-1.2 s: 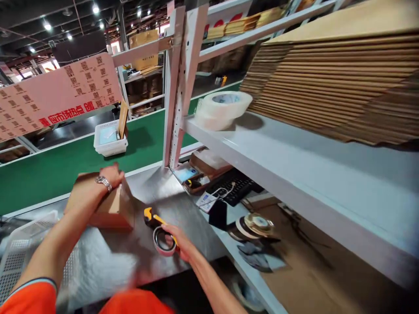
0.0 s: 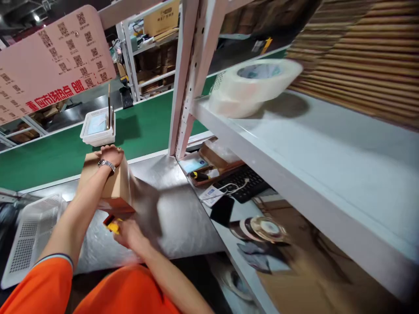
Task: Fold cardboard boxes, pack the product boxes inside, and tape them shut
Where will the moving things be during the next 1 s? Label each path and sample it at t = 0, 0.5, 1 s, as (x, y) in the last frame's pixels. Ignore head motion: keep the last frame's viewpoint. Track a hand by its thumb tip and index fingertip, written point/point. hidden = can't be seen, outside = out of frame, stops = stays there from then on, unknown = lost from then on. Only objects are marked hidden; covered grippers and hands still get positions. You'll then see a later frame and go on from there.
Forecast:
brown cardboard box: hidden (97, 188) (108, 206)
yellow tape dispenser: (116, 228) (173, 217) (154, 217)
right hand: (114, 234)/(111, 226) (171, 224)/(175, 210) (104, 201)/(111, 186)

